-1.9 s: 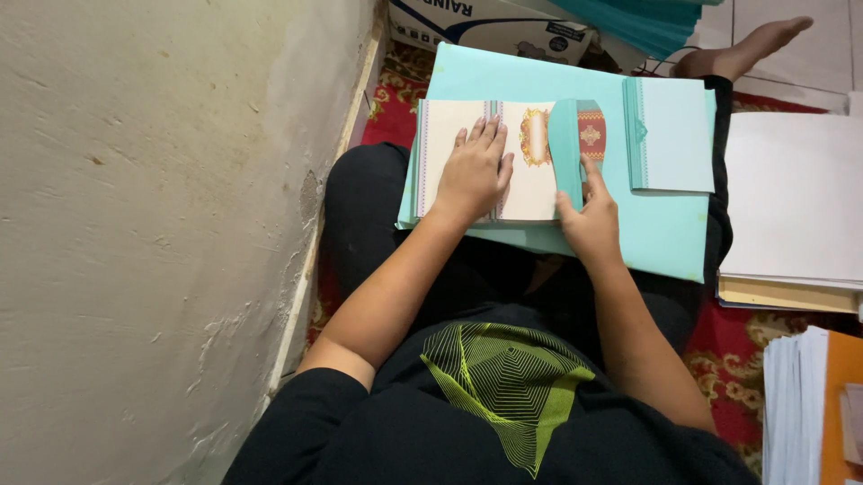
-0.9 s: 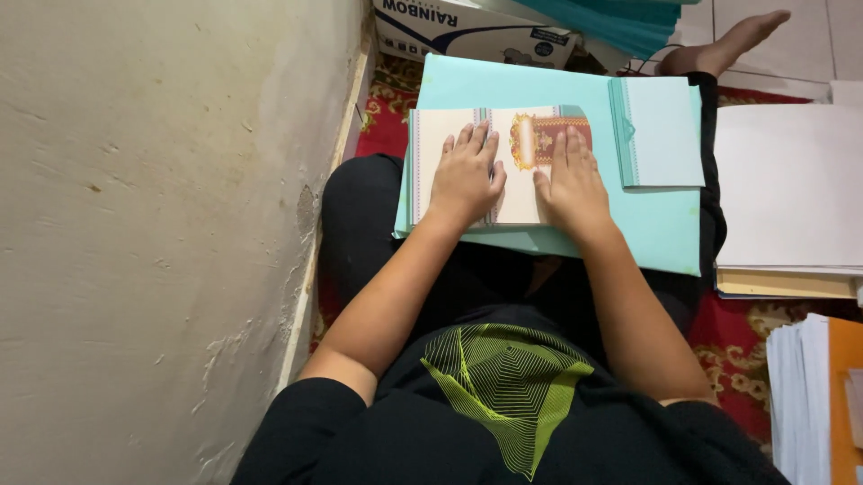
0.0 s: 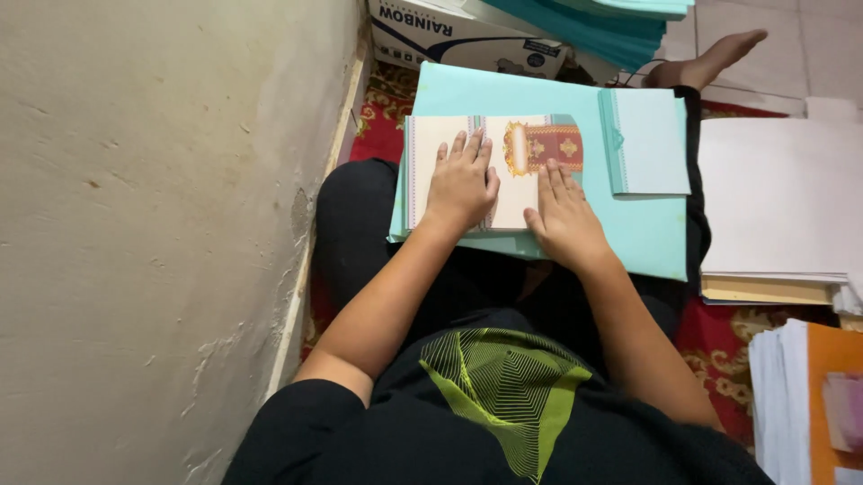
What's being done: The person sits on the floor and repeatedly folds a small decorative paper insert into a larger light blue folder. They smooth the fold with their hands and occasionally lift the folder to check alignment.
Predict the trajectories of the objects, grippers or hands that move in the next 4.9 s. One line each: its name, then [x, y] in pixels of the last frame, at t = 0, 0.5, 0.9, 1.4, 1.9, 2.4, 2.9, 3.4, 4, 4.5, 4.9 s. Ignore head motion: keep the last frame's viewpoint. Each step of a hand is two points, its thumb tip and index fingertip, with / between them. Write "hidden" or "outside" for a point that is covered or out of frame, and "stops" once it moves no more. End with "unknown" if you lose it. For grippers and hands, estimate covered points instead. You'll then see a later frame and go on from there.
left hand: [493, 172]/[491, 142] [503, 191]/[500, 160] [506, 141]/[500, 117] [508, 172]/[506, 140] [504, 169]/[500, 136] [504, 171]/[496, 137] [513, 191]/[502, 159] [513, 138]/[488, 111] [523, 178]/[514, 142] [511, 182]/[513, 152] [506, 180]/[513, 153]
right hand: [524, 212]/[543, 172] [519, 161]/[540, 128] [517, 165]/[541, 130] [517, 164]/[541, 129] [520, 188]/[542, 152] [514, 146]/[534, 115] [518, 184]/[539, 147] [516, 186]/[539, 147] [521, 184]/[539, 147] [600, 172]/[601, 145] [605, 185]/[653, 161]

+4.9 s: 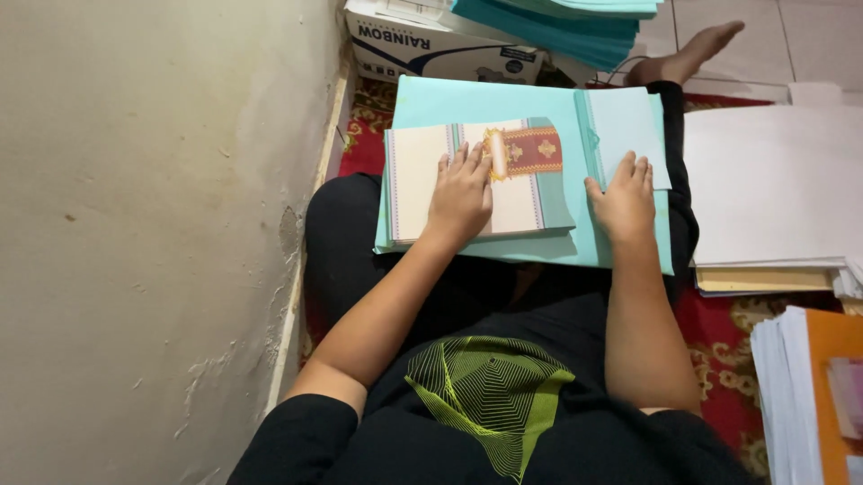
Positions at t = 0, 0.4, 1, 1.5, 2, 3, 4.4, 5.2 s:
cream and teal folding card with red ornament: [626, 140] [635, 139] [659, 95] [506, 148] [472, 220] [486, 165] [478, 172] [476, 174]
left hand: [486, 183]/[491, 157] [487, 184]/[493, 158] [467, 168]/[470, 135] [466, 180]/[456, 152] [426, 161]/[425, 177] [404, 148]/[407, 118] [470, 181]/[468, 154] [468, 182]/[463, 153]
right hand: [587, 183]/[633, 155] [621, 167]/[623, 173] [736, 154]/[730, 146] [584, 164]/[586, 148] [504, 238]/[499, 203] [551, 177]/[547, 173] [553, 180]/[556, 182] [552, 186]/[559, 182]

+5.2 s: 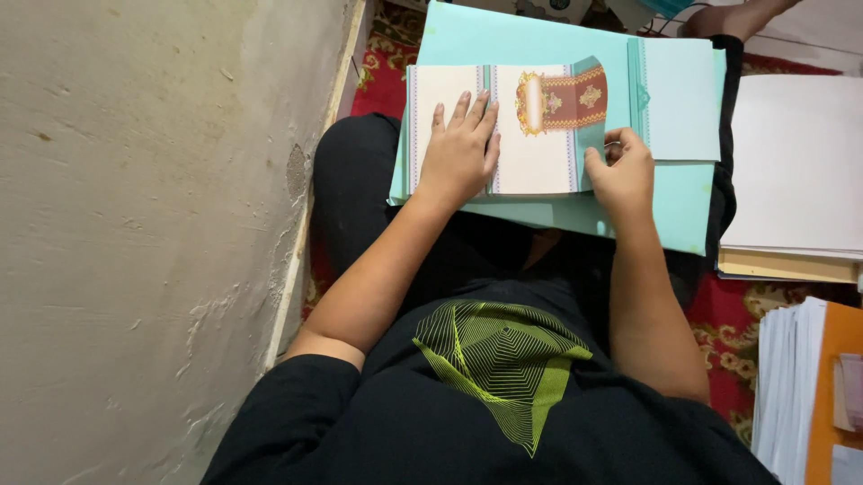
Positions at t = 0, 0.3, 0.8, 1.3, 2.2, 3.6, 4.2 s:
cream and teal folding card with red ornament: [678, 100] [678, 100] [678, 100] [678, 100] [678, 100] [678, 100] [765, 41]
left hand: [499, 138]/[497, 102] [501, 136]/[500, 104] [504, 143]/[501, 106] [502, 136]/[502, 100] [502, 120]/[509, 80] [506, 122]/[507, 83] [508, 123]/[508, 89]
right hand: [594, 150]/[601, 147] [560, 168]/[559, 152] [549, 144]/[576, 106] [539, 158]/[569, 117] [545, 121]/[576, 82] [633, 137]/[682, 110] [787, 114]/[776, 98]

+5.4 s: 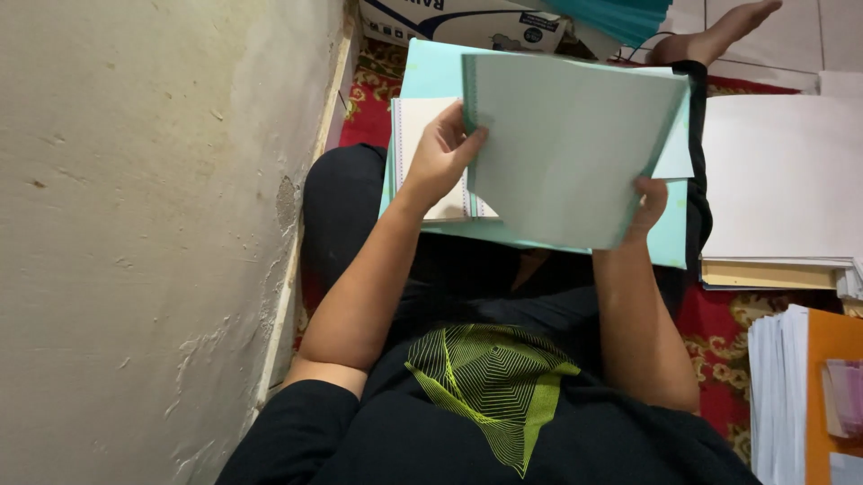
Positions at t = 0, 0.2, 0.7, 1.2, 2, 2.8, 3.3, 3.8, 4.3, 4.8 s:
cream and teal folding card with red ornament: [566, 151] [531, 150] [502, 158] [491, 158] stops
left hand: [495, 127]/[499, 110] [462, 121]/[458, 119] [420, 154]/[423, 152] [417, 141]/[400, 121] [457, 162]/[447, 131] [496, 168]/[497, 134] [494, 167]/[493, 132] [500, 128]/[482, 98] [501, 124]/[479, 92] [514, 192]/[505, 153]
right hand: [642, 185]/[617, 128] [585, 166]/[589, 150] [594, 168]/[582, 161] [566, 178]/[567, 156] [544, 186]/[549, 145] [527, 170]/[551, 128] [520, 136]/[546, 99] [522, 175]/[549, 136] [520, 118]/[543, 81] [523, 157]/[543, 118]

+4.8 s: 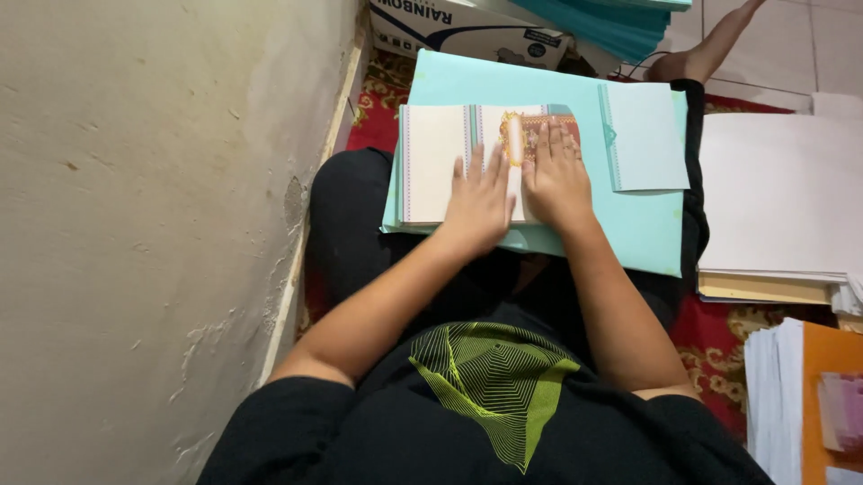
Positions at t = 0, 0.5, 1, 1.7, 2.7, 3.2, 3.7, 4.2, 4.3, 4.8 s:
cream and teal folding card with red ornament: [643, 137] [643, 137] [643, 137] [643, 137] [648, 136] [509, 138] [498, 134] [526, 142] [524, 141] [496, 152]
left hand: [514, 197]/[506, 159] [499, 140]/[488, 112] [499, 140]/[487, 109] [512, 192]/[506, 154] [491, 133]/[495, 93] [504, 124]/[500, 139] [470, 115]/[485, 123] [542, 163]/[491, 114] [533, 170]/[494, 103] [448, 148]/[439, 150]
right hand: [524, 165]/[544, 128] [523, 172]/[541, 136] [519, 140]/[536, 109] [522, 174]/[539, 137] [643, 165]/[699, 164] [483, 198]/[483, 192] [511, 179]/[543, 136] [534, 187]/[516, 167] [525, 191]/[519, 166] [544, 179]/[573, 165]

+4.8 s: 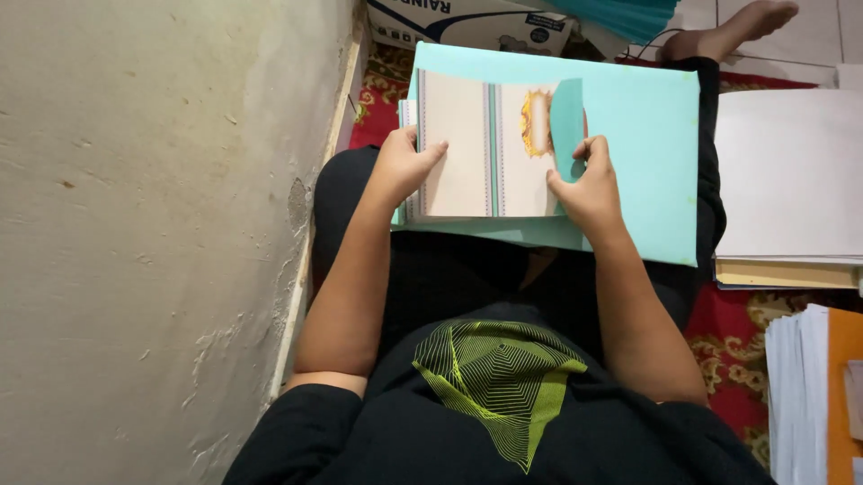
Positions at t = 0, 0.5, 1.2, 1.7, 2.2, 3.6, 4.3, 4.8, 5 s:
cream and teal folding card with red ornament: [500, 147] [499, 155] [496, 156] [496, 155] [496, 156] [496, 158] [481, 158] [504, 156] [523, 142]
left hand: [451, 145]/[441, 147] [421, 156]/[408, 158] [500, 172]/[490, 141] [498, 169]/[492, 138] [497, 166]/[492, 137] [507, 121]/[478, 85] [408, 134]/[394, 134] [417, 129]/[405, 111] [419, 126]/[400, 102]
right hand: [551, 173]/[581, 157] [584, 167]/[586, 152] [576, 170]/[587, 145] [579, 174]/[597, 136] [519, 144]/[537, 113] [536, 146]/[548, 111] [529, 161]/[573, 120] [572, 140]/[577, 122] [618, 122]/[623, 117]

